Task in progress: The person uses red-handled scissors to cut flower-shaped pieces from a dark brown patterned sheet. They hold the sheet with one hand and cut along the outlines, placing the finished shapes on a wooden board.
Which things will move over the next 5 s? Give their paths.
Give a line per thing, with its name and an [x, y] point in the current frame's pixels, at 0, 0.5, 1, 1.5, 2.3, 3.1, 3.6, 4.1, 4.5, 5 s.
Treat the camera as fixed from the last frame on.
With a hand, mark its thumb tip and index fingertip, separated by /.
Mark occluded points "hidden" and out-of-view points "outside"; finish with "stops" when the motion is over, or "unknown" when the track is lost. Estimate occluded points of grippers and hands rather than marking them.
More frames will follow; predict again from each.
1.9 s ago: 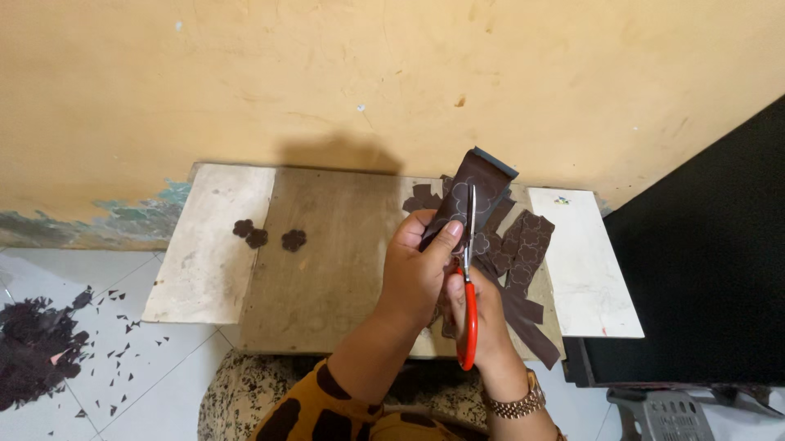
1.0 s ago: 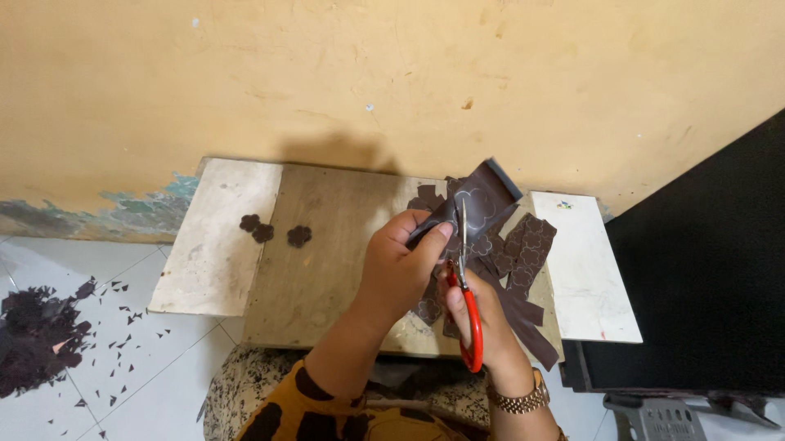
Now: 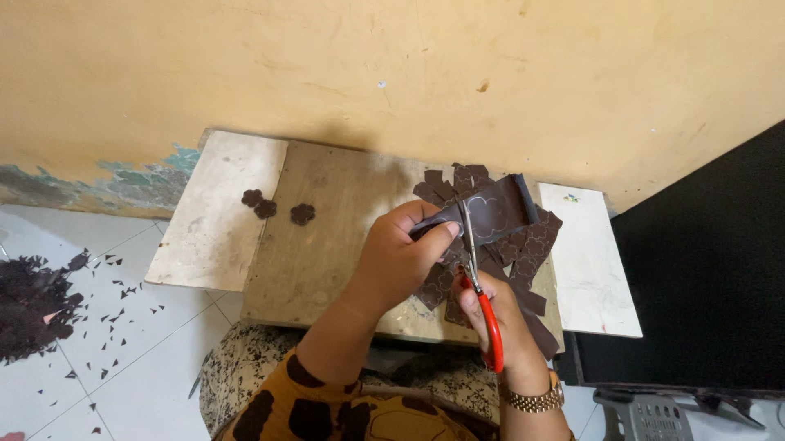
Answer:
red-handled scissors: [476, 282] [480, 276] [474, 275] [473, 275] [495, 264] [496, 264] [516, 207] [504, 247] [496, 248] [496, 255]
dark brown patterned sheet: [486, 213] [502, 209] [497, 219] [492, 224] [523, 221] [517, 231] [539, 158] [528, 212] [521, 215] [511, 222]
left hand: [453, 228]/[450, 231] [468, 235]/[462, 215] [458, 219]/[463, 213] [452, 217]/[455, 216] [486, 208]/[489, 204] [479, 206]/[485, 205] [503, 145]/[507, 148] [490, 184]/[492, 189] [484, 191]/[484, 200] [478, 192]/[475, 199]
right hand: [466, 290]/[460, 305] [468, 284]/[457, 299] [466, 283]/[446, 288] [461, 279]/[457, 300] [491, 264]/[466, 279] [486, 269]/[478, 291] [511, 204]/[491, 239] [500, 248]/[473, 267] [493, 248]/[466, 264] [487, 254]/[472, 266]

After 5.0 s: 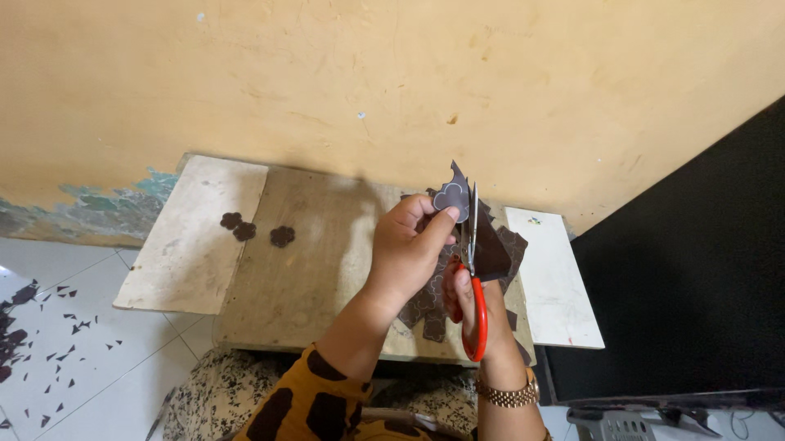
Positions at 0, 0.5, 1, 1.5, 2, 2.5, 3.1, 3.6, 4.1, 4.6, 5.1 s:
red-handled scissors: [472, 272] [470, 280] stops
dark brown patterned sheet: [485, 240] [475, 246] [475, 247] [471, 250] [471, 251] [472, 253] [482, 256] [489, 263] [495, 255] [497, 244] [490, 244]
left hand: [453, 213]/[451, 219] [445, 217]/[444, 223] [449, 219]/[451, 219] [452, 228]/[441, 235] [447, 229]/[446, 233] [450, 222]/[448, 217] [449, 221]/[448, 217] [458, 237]/[459, 233] [459, 238]/[462, 236] [459, 238]/[460, 235] [453, 232]/[455, 232]
right hand: [464, 270]/[450, 284] [459, 282]/[451, 308] [457, 283]/[440, 300] [460, 291]/[443, 295] [455, 290]/[446, 306] [464, 293]/[437, 302] [481, 284]/[437, 307] [481, 295]/[445, 315] [473, 281]/[451, 307] [467, 281]/[442, 294] [462, 288]/[450, 307]

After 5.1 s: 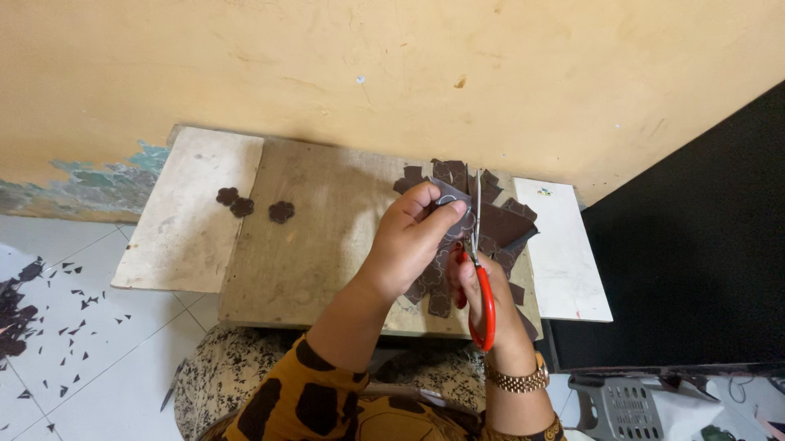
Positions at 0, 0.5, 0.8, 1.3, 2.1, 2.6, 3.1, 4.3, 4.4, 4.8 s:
dark brown patterned sheet: [499, 224] [490, 225] [479, 245] stops
brown flower cutout: hidden [443, 211] [439, 204] [435, 198] [438, 191] [435, 183] [447, 196] stops
left hand: [458, 206]/[461, 206] [450, 207]/[452, 209] [451, 204]/[451, 206] [443, 196]/[446, 199] [442, 198]/[439, 194] [440, 190]/[432, 174] [454, 210]/[445, 183] [447, 207]/[434, 179] stops
right hand: [467, 264]/[455, 283] [461, 266]/[455, 287] [459, 266]/[455, 290] [457, 266]/[451, 288] [450, 263]/[448, 287] [446, 264]/[447, 291] [460, 268]/[442, 281] stops

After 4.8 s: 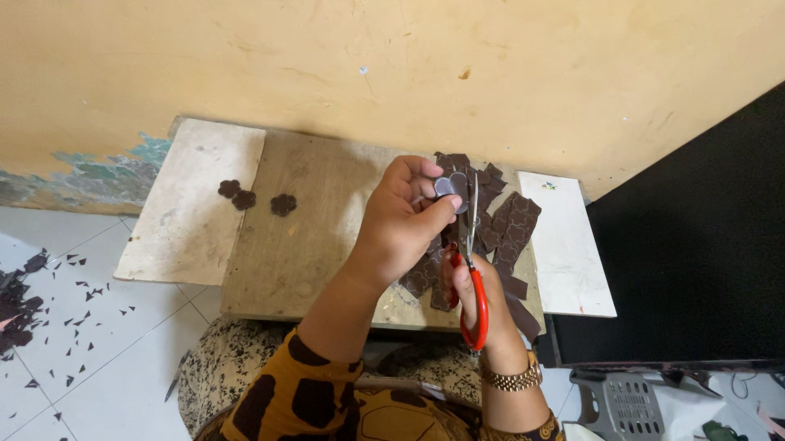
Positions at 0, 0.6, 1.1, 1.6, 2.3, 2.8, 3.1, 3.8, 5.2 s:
brown flower cutout: [450, 190] [450, 188] [458, 204] [461, 211] [460, 208] [450, 209] [453, 208] [444, 204] [443, 201]
left hand: [452, 203]/[438, 175] [452, 200]/[437, 172] [461, 211]/[462, 202] [464, 214]/[460, 212] [466, 208]/[467, 209] [454, 210]/[456, 211] [459, 210]/[459, 213] [447, 206]/[447, 208] [453, 210]/[452, 205]

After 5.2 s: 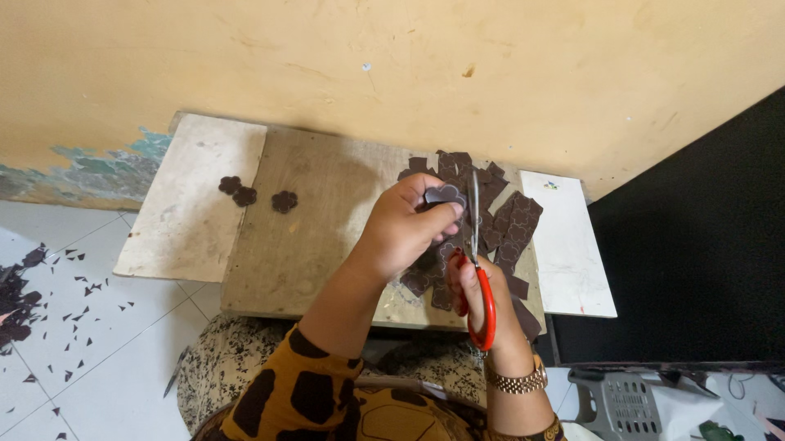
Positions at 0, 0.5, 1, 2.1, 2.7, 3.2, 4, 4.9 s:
brown flower cutout: [445, 200] [445, 199] [447, 200] [445, 191] [449, 196] [448, 197] [459, 207] [457, 204]
left hand: [455, 209]/[454, 204] [455, 211]/[452, 194] [457, 212]/[453, 198] [451, 203]/[442, 182] [456, 209]/[448, 186] [453, 209]/[449, 191] [465, 211]/[465, 207] [461, 209]/[458, 209]

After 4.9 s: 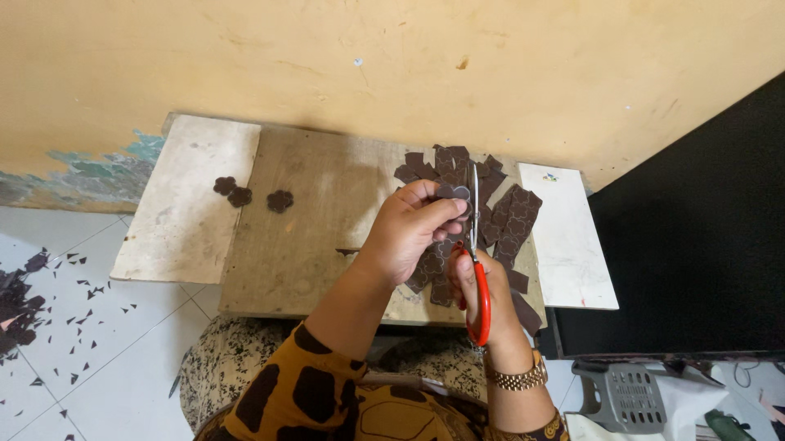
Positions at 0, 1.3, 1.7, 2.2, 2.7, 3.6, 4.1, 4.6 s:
brown flower cutout: [454, 200] [435, 206] [434, 206] [436, 205] [437, 204] [436, 206] [436, 210] [326, 200]
left hand: [458, 204]/[455, 204] [448, 212]/[446, 220] [447, 214]/[445, 221] [448, 211]/[446, 221] [449, 210]/[448, 218] [446, 216]/[446, 222] [443, 221]/[435, 227] [335, 198]/[326, 193]
right hand: [466, 257]/[456, 281] [457, 274]/[453, 285] [457, 276]/[453, 283] [463, 276]/[449, 284] [463, 275]/[451, 285] [465, 267]/[450, 285] stops

